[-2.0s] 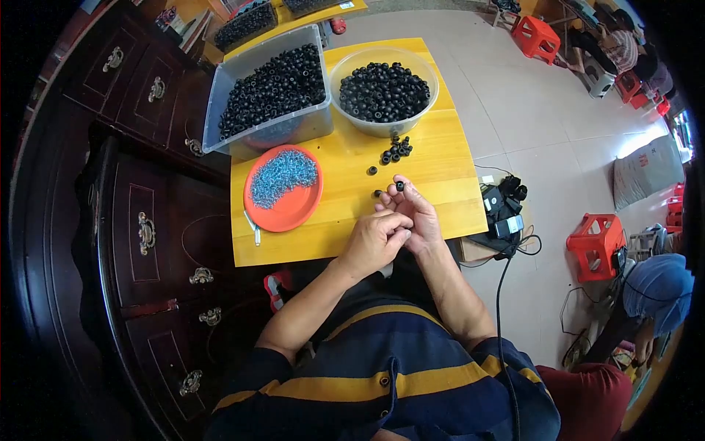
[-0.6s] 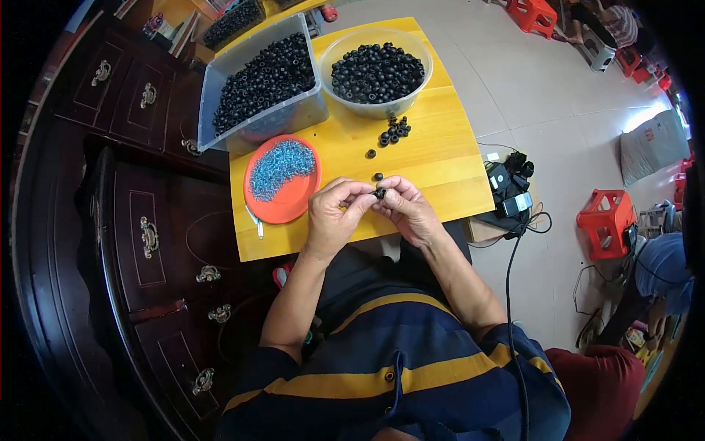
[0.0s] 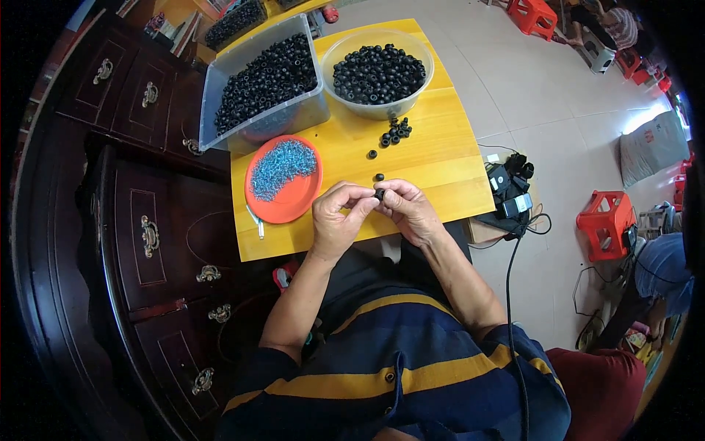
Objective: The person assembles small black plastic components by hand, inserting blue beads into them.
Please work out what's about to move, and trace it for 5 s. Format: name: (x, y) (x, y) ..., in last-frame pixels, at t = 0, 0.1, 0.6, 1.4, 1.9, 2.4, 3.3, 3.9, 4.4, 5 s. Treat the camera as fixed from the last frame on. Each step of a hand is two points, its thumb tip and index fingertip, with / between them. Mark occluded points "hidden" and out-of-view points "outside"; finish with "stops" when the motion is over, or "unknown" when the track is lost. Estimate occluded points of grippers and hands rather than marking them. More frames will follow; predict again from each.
black plastic ring piece: (380, 194) (380, 194) (380, 214) (379, 219) (379, 218) (366, 220) (329, 209) (318, 214) (317, 213) hidden
left hand: (375, 200)/(372, 195) (374, 199)/(370, 195) (380, 226)/(386, 205) (385, 229)/(386, 208) (385, 228)/(384, 209) (374, 230)/(373, 210) (335, 218)/(328, 198) (325, 221)/(318, 203) (325, 219)/(317, 201) (308, 220)/(303, 207)
right hand: (389, 194)/(380, 186) (388, 194)/(380, 186) (387, 210)/(382, 196) (387, 215)/(389, 203) (392, 210)/(387, 200) (379, 215)/(378, 202) (335, 203)/(341, 197) (324, 207)/(328, 202) (323, 208)/(328, 203) (362, 99)/(364, 92)

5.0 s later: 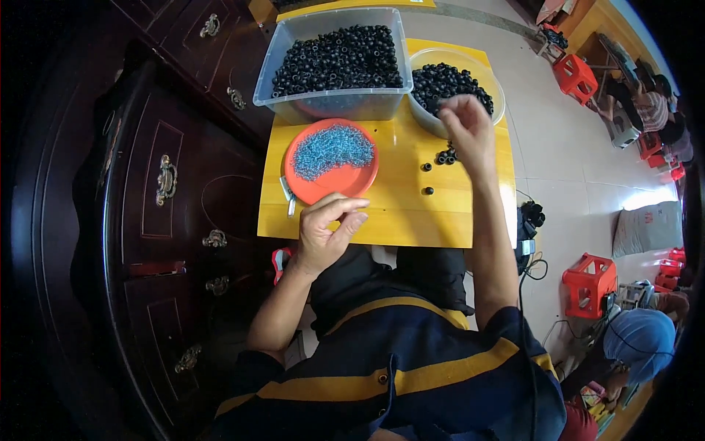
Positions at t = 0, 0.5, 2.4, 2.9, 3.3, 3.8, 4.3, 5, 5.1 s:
left hand: (363, 214)/(364, 199) (460, 380)/(461, 363) (358, 186)/(355, 160) (342, 191)/(340, 173) (348, 190)/(350, 178) (347, 185)/(348, 178) (357, 173)/(360, 163) stops
right hand: (442, 115)/(445, 109) (418, 169)/(417, 163) unknown

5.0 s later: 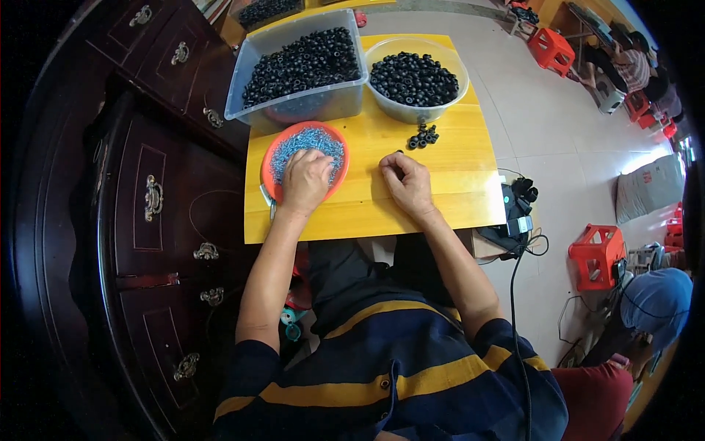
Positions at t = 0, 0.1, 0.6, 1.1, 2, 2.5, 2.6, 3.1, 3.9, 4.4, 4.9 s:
left hand: (331, 169)/(332, 163) (328, 168)/(329, 162) (317, 167)/(315, 164) (314, 172)/(312, 171) (356, 188)/(362, 181) (366, 198)/(370, 190) (365, 201)/(369, 195) (350, 196)/(352, 192) (322, 212)/(322, 209) (331, 209)/(330, 205) (340, 203)/(339, 198)
right hand: (387, 170)/(385, 166) (387, 169)/(384, 165) (387, 167)/(387, 165) (391, 167)/(389, 164) (383, 181)/(383, 178) (374, 190)/(369, 197) (372, 192)/(368, 199) outside outside outside outside

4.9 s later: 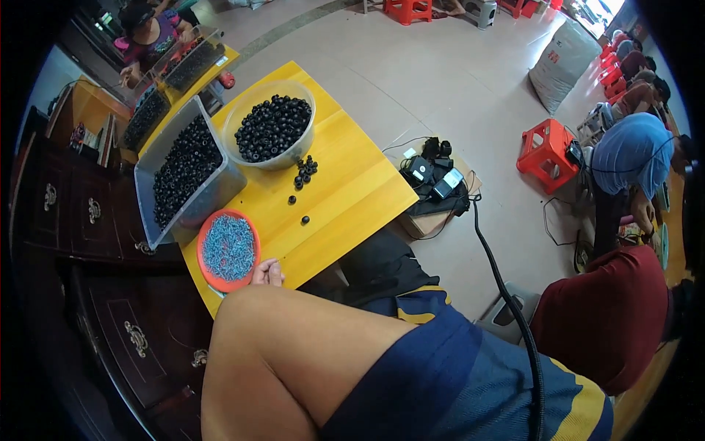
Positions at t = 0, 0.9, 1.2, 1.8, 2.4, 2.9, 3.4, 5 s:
black plastic ring piece: (305, 219) (305, 219) (305, 219) (305, 219) (310, 227) (318, 234) (324, 242) (336, 220)
small blue pin: hidden hidden hidden (285, 259) (284, 260) (309, 243) hidden hidden
left hand: (275, 265)/(273, 261) (272, 265)/(270, 262) (279, 263)/(279, 259) (280, 267)/(280, 264) (280, 265)/(279, 263) (305, 248)/(303, 244) (325, 245)/(319, 243) (320, 183)/(316, 182)
right hand: outside outside outside (316, 231)/(317, 221) (311, 232)/(309, 225) (324, 229)/(315, 231) (329, 236)/(321, 236) (343, 213)/(333, 218)

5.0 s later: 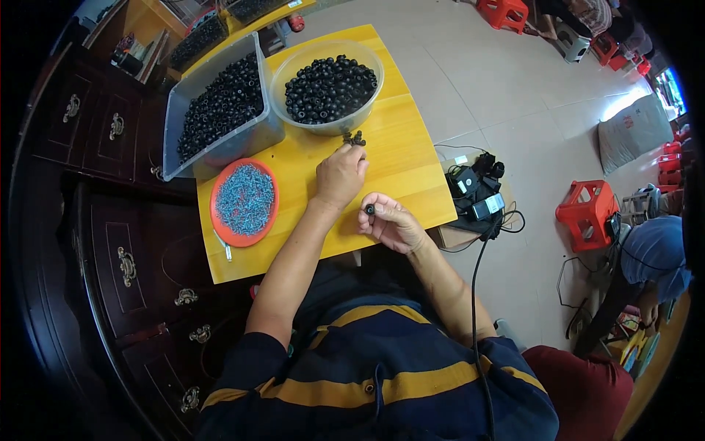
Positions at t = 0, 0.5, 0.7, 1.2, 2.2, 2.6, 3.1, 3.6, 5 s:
black plastic ring piece: (370, 209) (361, 205) (350, 205) (344, 210) (333, 215) (341, 219) (339, 223) (340, 223) (305, 239)
left hand: (365, 162)/(362, 158) (344, 206)/(341, 202) (335, 214)/(334, 209) (333, 225)/(333, 219) (319, 228)/(320, 220) (324, 229)/(325, 223) (326, 232)/(326, 225) (330, 233)/(328, 228) (318, 250)/(318, 234)
right hand: (379, 205)/(367, 206) (368, 204)/(358, 203) (357, 204)/(350, 203) (349, 211)/(341, 211) (340, 216)/(332, 214) (346, 221)/(335, 217) (343, 225)/(335, 221) (344, 224)/(336, 219) (320, 240)/(325, 232)

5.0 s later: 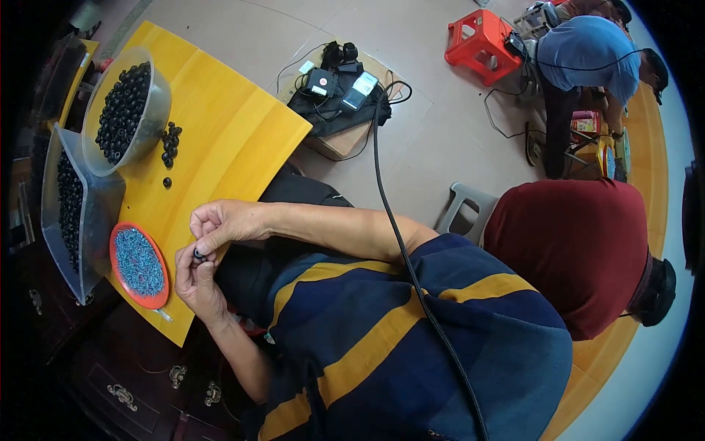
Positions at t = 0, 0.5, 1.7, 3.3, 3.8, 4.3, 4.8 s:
black plastic ring piece: (199, 255) (201, 249) (203, 300) (196, 258) (202, 263) (204, 271) (207, 273)
left hand: (207, 260)/(200, 243) (212, 250)/(196, 236) (215, 296)/(191, 283) (197, 266)/(189, 265) (207, 271)/(193, 263) (216, 274)/(199, 259) (219, 279)/(199, 261)
right hand: (199, 251)/(202, 238) (198, 247)/(204, 233) (197, 297)/(204, 271) (196, 249)/(193, 251) (194, 246)/(209, 257) (197, 257)/(215, 269) (202, 264)/(213, 271)

